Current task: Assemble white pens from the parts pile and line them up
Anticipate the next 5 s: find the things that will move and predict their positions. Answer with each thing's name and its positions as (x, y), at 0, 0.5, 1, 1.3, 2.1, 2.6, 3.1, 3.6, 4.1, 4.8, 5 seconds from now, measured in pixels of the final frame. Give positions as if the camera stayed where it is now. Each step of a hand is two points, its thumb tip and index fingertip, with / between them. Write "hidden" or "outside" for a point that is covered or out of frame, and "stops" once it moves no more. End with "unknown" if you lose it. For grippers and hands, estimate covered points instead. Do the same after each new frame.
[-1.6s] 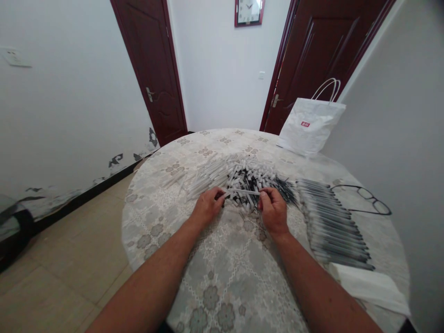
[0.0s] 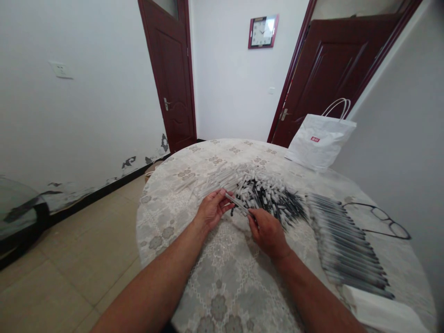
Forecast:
translucent white pen: (237, 203) (236, 204) (238, 206) (240, 205) (331, 202) (325, 205) hidden hidden hidden hidden hidden
translucent white pen: hidden hidden hidden hidden hidden hidden (228, 194) (226, 201) (239, 203) (229, 196) (231, 198)
left hand: (226, 191)/(227, 193) (226, 191)/(228, 193) (228, 192)/(229, 193) (235, 195)/(236, 196) (233, 200)/(232, 199) (226, 199)/(226, 198) (222, 199)/(224, 198) (230, 203)/(232, 203) (243, 205)/(244, 206) (235, 197)/(236, 198) (233, 194)/(234, 197)
right hand: (250, 218)/(246, 213) (249, 217)/(245, 215) (249, 214)/(250, 219) (248, 214)/(245, 212) (338, 208)/(333, 205) (340, 215)/(331, 212) (320, 209)/(316, 206) (261, 214)/(265, 214) (256, 213)/(251, 208) (268, 211)/(273, 212) (267, 211)/(271, 211)

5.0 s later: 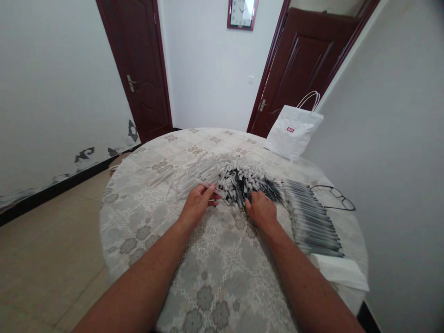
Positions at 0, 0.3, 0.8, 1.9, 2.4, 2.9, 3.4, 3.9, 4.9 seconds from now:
translucent white pen: (214, 190) (216, 192) (214, 190) (216, 191) (222, 194) (202, 183) (192, 178) (189, 180) (219, 192)
thin black pen refill: hidden (251, 192) (261, 195) (247, 195) (243, 195) (232, 201) (224, 202) (211, 193) hidden
left hand: (216, 186)/(217, 189) (215, 186)/(215, 189) (212, 185)/(213, 188) (217, 187)/(217, 191) (220, 191)/(221, 193) (196, 180)/(201, 181) (189, 175)/(192, 178) (187, 174)/(191, 178) (219, 190)/(216, 190)
right hand: (249, 200)/(253, 200) (254, 200)/(256, 200) (247, 197)/(247, 198) (251, 197)/(247, 194) (254, 195)/(244, 191) (242, 207)/(237, 203) (234, 211)/(229, 206) (219, 211)/(217, 211) (236, 199)/(234, 196)

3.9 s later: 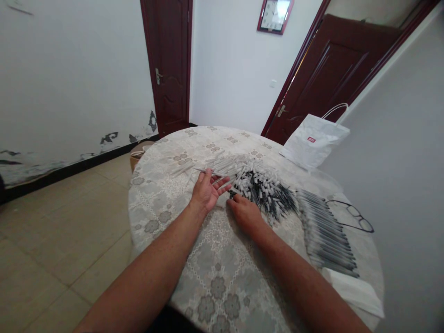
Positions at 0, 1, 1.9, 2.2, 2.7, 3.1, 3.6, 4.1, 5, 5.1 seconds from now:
translucent white pen: (212, 174) (238, 190) (236, 191) (237, 191) (237, 191) (239, 192) (239, 192) (239, 191) (250, 187) (250, 187)
left hand: (211, 168)/(213, 172) (239, 187)/(235, 187) (243, 190)/(238, 191) (244, 189)/(239, 191) (244, 191)/(240, 193) (244, 191)/(240, 192) (245, 192)/(241, 193) (244, 191)/(240, 193) (214, 175)/(212, 179) (215, 178)/(213, 181)
right hand: (234, 208)/(231, 207) (254, 199)/(252, 196) (253, 199)/(249, 201) (257, 199)/(251, 201) (258, 199)/(251, 207) (255, 200)/(251, 209) (255, 200)/(251, 209) (255, 203)/(252, 205) (263, 199)/(260, 196) (263, 199)/(261, 196)

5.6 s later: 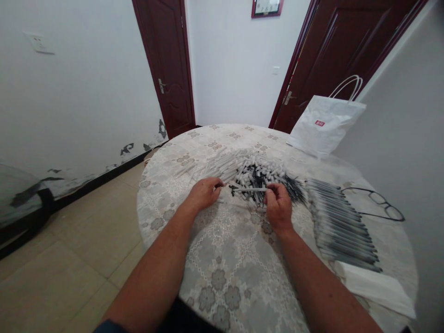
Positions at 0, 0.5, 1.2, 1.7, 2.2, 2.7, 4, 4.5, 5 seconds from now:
translucent white pen: (253, 190) (250, 188) (246, 186) (239, 186) (237, 186) (245, 182) hidden hidden hidden
left hand: (221, 191)/(226, 188) (226, 197)/(227, 195) (226, 178)/(226, 178) (224, 177)/(225, 176) (225, 175)/(225, 173) (206, 197)/(208, 191) (234, 196)/(234, 196) (235, 197)/(235, 196) (235, 199)/(237, 192)

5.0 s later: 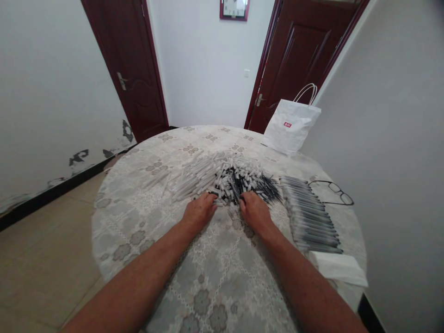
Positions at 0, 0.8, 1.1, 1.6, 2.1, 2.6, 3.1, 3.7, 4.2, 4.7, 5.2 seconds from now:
translucent white pen: hidden hidden hidden hidden hidden (210, 181) (208, 186) (201, 185) (198, 183) (204, 187) (221, 204)
thin black pen refill: hidden (251, 195) (253, 198) (238, 206) (233, 214) (235, 205) (232, 203) (228, 200) (227, 199) (228, 200) hidden
left hand: (216, 207)/(218, 199) (204, 195)/(204, 189) (204, 193)/(208, 186) (208, 197)/(210, 197) (210, 197)/(211, 195) (204, 192)/(207, 193) (206, 188)/(207, 185) (192, 179)/(192, 183) (189, 178)/(189, 181) (197, 180)/(195, 181) (228, 209)/(231, 212)
right hand: (241, 201)/(241, 200) (253, 199)/(248, 195) (253, 201)/(249, 200) (239, 210)/(241, 212) (232, 222)/(232, 223) (234, 216)/(237, 219) (236, 213)/(233, 207) (240, 211)/(234, 206) (240, 212)/(234, 206) (240, 211)/(235, 206) (233, 219)/(229, 208)

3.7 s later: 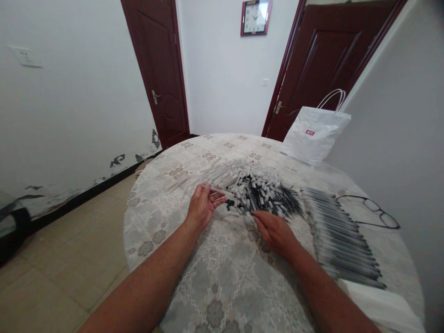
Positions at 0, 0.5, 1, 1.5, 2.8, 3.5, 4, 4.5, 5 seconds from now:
translucent white pen: (219, 191) (216, 189) (221, 193) (237, 211) (204, 183) (235, 194) (241, 202) (242, 204) (243, 205)
gray pen with black core: hidden hidden hidden hidden (233, 208) (256, 205) (255, 203) (256, 202) hidden
left hand: (210, 185)/(210, 188) (207, 183)/(207, 186) (215, 186)/(213, 187) (245, 217)/(248, 220) (214, 183)/(216, 186) (248, 199)/(247, 201) (252, 205)/(252, 206) (254, 209)/(255, 208) (256, 210)/(256, 210)
right hand: (257, 221)/(250, 214) (257, 221)/(250, 215) (257, 221)/(251, 215) (249, 228)/(245, 216) (231, 213)/(230, 211) (263, 214)/(261, 212) stops

